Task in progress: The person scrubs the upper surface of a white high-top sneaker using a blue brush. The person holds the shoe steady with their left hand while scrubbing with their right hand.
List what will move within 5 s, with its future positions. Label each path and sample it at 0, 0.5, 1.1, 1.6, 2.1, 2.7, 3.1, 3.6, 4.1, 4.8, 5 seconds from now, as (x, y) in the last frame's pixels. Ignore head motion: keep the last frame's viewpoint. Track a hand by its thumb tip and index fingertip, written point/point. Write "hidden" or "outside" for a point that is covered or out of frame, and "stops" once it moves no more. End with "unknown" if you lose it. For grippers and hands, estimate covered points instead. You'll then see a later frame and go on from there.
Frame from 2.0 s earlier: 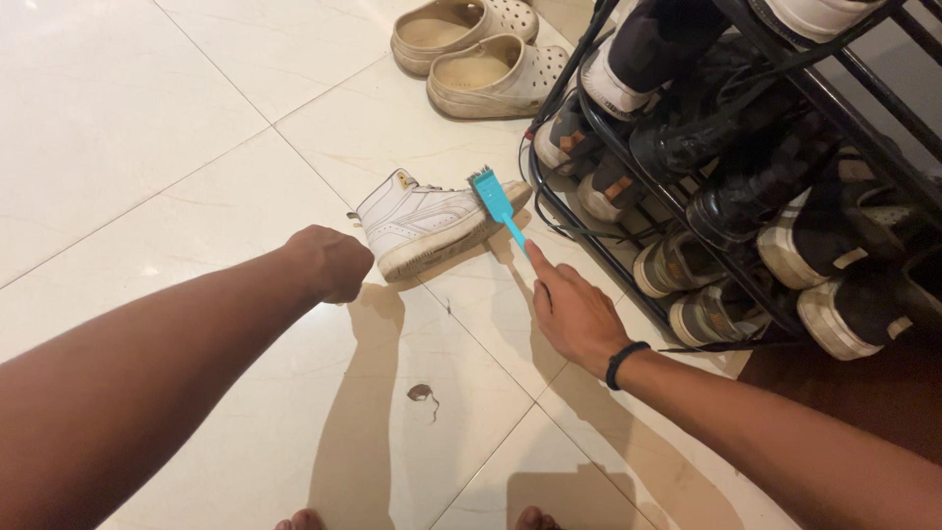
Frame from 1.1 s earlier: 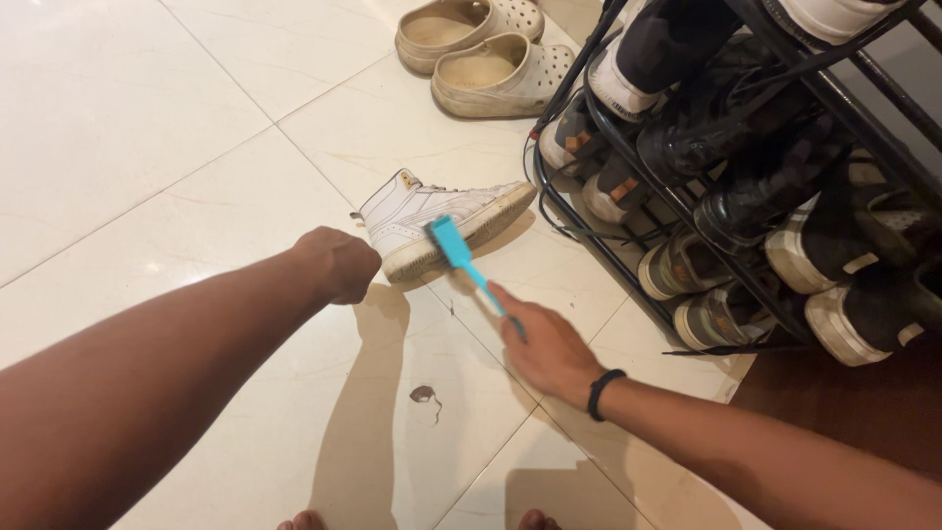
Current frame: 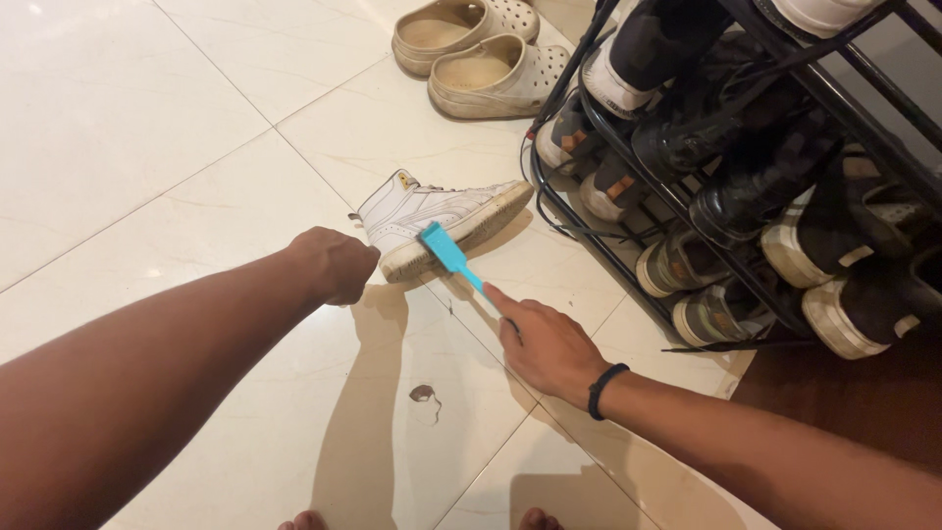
blue scrub brush: (462, 269) (520, 221) (498, 227) (484, 240) (453, 263) (464, 253) (490, 214) (454, 240) (448, 248) (455, 247) (451, 238)
right hand: (511, 326)/(494, 284) (555, 283)/(546, 240) (542, 287)/(531, 245) (528, 294)/(515, 252) (491, 313)/(476, 274) (498, 317)/(486, 269) (523, 278)/(513, 235) (498, 292)/(489, 251) (489, 309)/(478, 262) (490, 309)/(477, 266) (496, 296)/(481, 250)

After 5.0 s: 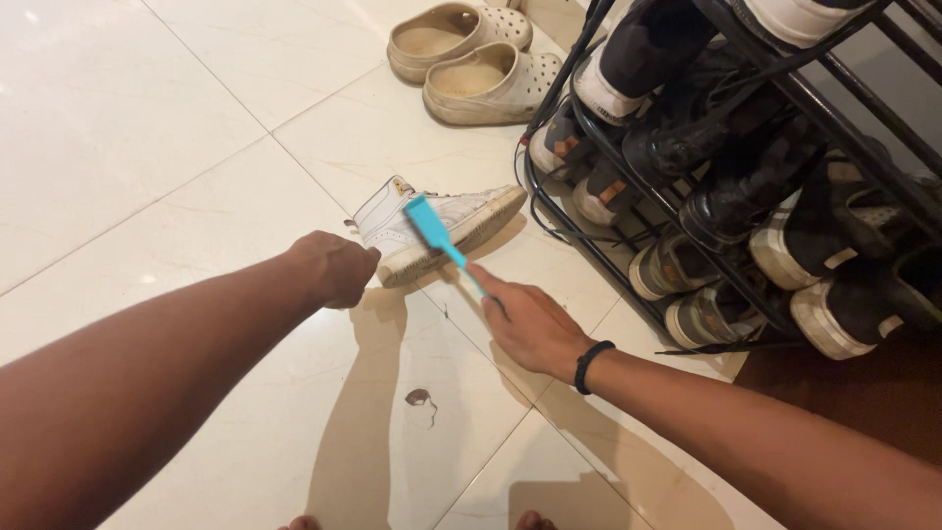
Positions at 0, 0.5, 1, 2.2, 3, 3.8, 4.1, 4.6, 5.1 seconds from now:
blue scrub brush: (446, 244) (438, 254) (452, 257) (476, 244) (516, 215) (472, 250) (527, 208) (492, 225) (455, 229)
left hand: (347, 283)/(361, 265) (348, 286)/(361, 265) (350, 289)/(361, 267) (352, 286)/(370, 256) (356, 284)/(374, 259) (359, 285)/(376, 261) (355, 286)/(370, 269) (360, 285)/(378, 262) (370, 277)/(384, 253)
right hand: (491, 301)/(476, 255) (484, 304)/(467, 265) (500, 314)/(479, 271) (529, 301)/(509, 257) (554, 273)/(539, 231) (529, 296)/(504, 255) (568, 263)/(552, 225) (540, 284)/(520, 242) (509, 288)/(490, 241)

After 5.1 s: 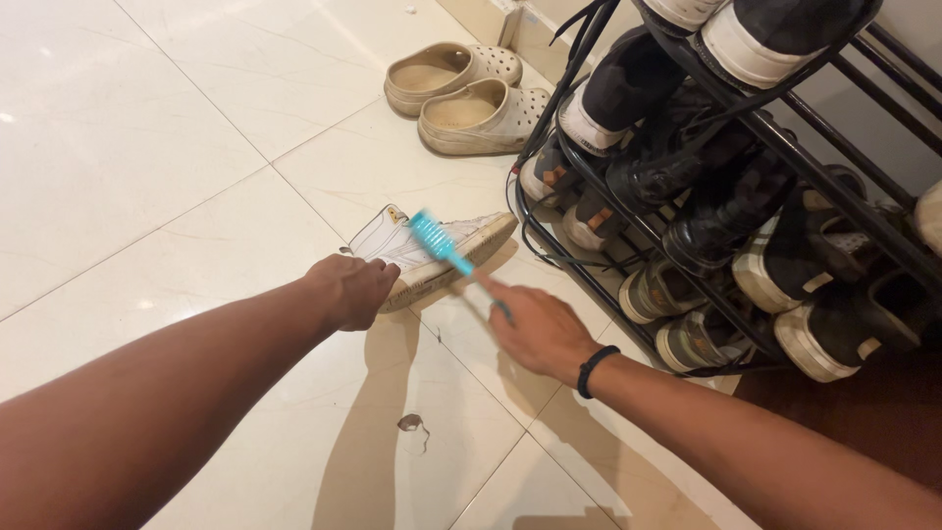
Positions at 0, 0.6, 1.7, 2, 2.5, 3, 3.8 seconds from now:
blue scrub brush: (450, 255) (438, 273) (460, 260) (452, 255) (442, 275) (457, 270) (448, 284)
right hand: (503, 310)/(484, 266) (483, 325)/(465, 282) (491, 315)/(483, 274) (491, 310)/(478, 268) (485, 327)/(468, 289) (497, 326)/(480, 282) (486, 338)/(471, 296)

